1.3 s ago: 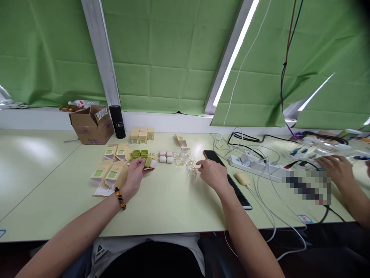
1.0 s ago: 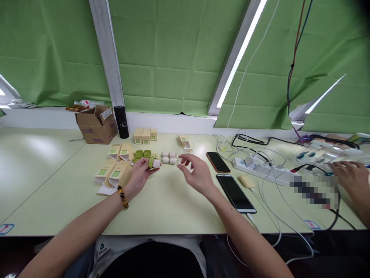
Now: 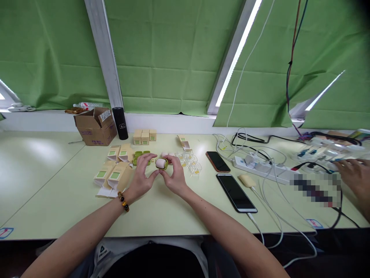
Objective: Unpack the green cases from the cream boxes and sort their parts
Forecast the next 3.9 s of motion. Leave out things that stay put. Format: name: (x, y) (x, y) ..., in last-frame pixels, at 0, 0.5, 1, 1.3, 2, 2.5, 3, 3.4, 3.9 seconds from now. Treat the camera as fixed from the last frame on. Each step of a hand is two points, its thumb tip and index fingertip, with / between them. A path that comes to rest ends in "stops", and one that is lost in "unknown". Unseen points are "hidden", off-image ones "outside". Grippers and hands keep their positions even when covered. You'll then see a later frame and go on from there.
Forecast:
green case: (165, 164) (162, 165) (150, 155) (150, 157) (161, 162) stops
pale pink rounded insert: (160, 163) (157, 165) (157, 165) (157, 165) (157, 164) (160, 168) (160, 167) (157, 165) (150, 159)
left hand: (159, 170)/(157, 157) (157, 169)/(157, 162) (149, 159)/(154, 158) (150, 161)/(155, 158) (155, 168)/(158, 160) (157, 170)/(164, 160) (157, 170)/(163, 162) (155, 168)/(159, 160) (151, 160)/(151, 156)
right hand: (161, 170)/(163, 159) (164, 169)/(160, 158) (166, 164)/(170, 154) (164, 167)/(166, 156) (160, 165)/(160, 159) (161, 166)/(158, 160) (161, 166)/(156, 160) (158, 167)/(155, 159) (158, 167)/(158, 158)

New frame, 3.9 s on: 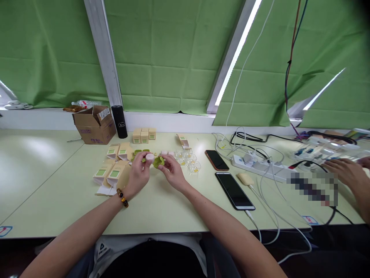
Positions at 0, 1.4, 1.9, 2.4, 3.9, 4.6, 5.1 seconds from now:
green case: (158, 161) hidden (182, 150) (178, 152) (160, 161) stops
pale pink rounded insert: (150, 158) hidden hidden (172, 166) hidden hidden hidden
left hand: (151, 159)/(151, 155) (170, 166)/(172, 165) (173, 168)/(173, 167) (166, 162)/(167, 159) (158, 163)/(160, 174) (154, 163)/(157, 160) (154, 163)/(156, 164)

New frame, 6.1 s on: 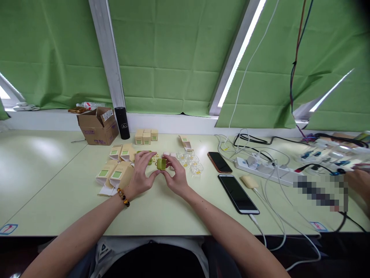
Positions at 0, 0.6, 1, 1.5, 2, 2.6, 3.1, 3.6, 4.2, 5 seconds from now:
green case: (161, 164) (159, 163) (159, 168) (159, 169) (160, 167) (151, 158) (148, 155) (147, 153) (144, 153) (149, 168)
left hand: (159, 169)/(158, 154) (160, 168)/(158, 158) (161, 172)/(160, 166) (162, 173)/(164, 163) (161, 171)/(163, 161) (154, 162)/(151, 153) (150, 158)/(146, 150) (149, 156)/(144, 150) (140, 149)/(145, 155) (144, 169)/(145, 176)
right hand: (162, 169)/(163, 156) (166, 168)/(164, 161) (163, 169)/(159, 167) (165, 168)/(159, 167) (165, 167)/(161, 169) (166, 167)/(162, 169) (163, 165)/(160, 167) (162, 168)/(160, 169) (157, 187)/(156, 188) (157, 188)/(156, 189)

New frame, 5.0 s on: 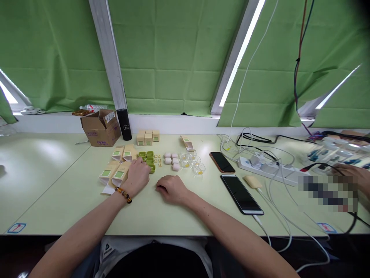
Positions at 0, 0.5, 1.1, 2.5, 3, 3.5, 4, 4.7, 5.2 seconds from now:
cream box with green label: (156, 136) (156, 136) (156, 136) (156, 136) (159, 137) (162, 138) (168, 144) (166, 170) (168, 168)
left hand: (146, 170)/(147, 177) (144, 173)/(146, 178) (137, 149)/(140, 147) (157, 142)/(155, 133) (155, 141)/(157, 135) (163, 140)/(161, 135) (163, 138)/(158, 134) (158, 161)/(156, 157) (159, 169)/(159, 161)
right hand: (159, 188)/(158, 190) (159, 189)/(158, 190) (159, 190)/(157, 191) (155, 190)/(155, 190) (155, 191)/(155, 190) (156, 191)/(156, 190) (167, 171)/(168, 170) (164, 179)/(169, 160) (166, 178)/(172, 157)

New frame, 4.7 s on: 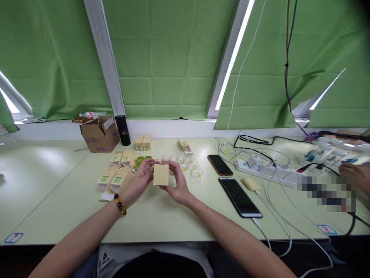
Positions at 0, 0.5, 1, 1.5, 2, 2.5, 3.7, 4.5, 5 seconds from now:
cream box with green label: (161, 175) (164, 173) (157, 172) (162, 177) (163, 175) (163, 176) (160, 169) (162, 173) (158, 165)
left hand: (155, 166)/(153, 162) (156, 173)/(156, 166) (160, 174)/(160, 165) (161, 183)/(161, 169) (156, 182)/(165, 171) (156, 183)/(163, 171) (157, 176)/(157, 160) (154, 180)/(169, 171) (149, 174)/(161, 162)
right hand: (161, 184)/(166, 165) (164, 182)/(169, 162) (163, 181)/(167, 166) (171, 175)/(171, 165) (165, 183)/(163, 165) (169, 181)/(168, 163) (175, 176)/(168, 179) (168, 175)/(166, 176) (168, 168)/(169, 170)

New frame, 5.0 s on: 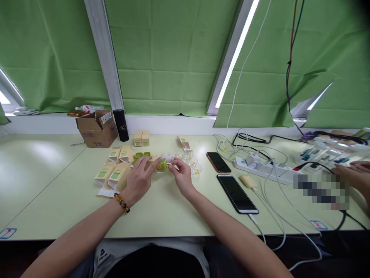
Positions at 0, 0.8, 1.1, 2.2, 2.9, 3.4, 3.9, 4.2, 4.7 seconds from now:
cream box with green label: (158, 161) (149, 156) (149, 153) (164, 159) (161, 160) (162, 160) (163, 159) (163, 160) (161, 162)
green case with clear lid: (163, 164) (160, 180) (160, 181) (161, 182) (161, 182) (161, 182) (161, 182) hidden hidden
left hand: (148, 170)/(160, 158) (147, 164)/(143, 152) (147, 161)/(141, 148) (153, 168)/(153, 154) (157, 171)/(154, 156) (158, 175)/(155, 158) (156, 169)/(157, 158) (158, 170)/(156, 159) (161, 174)/(156, 160)
right hand: (168, 164)/(169, 166) (163, 176)/(162, 176) (162, 174)/(160, 172) (169, 165)/(166, 159) (163, 168)/(166, 160) (166, 164)/(166, 160) stops

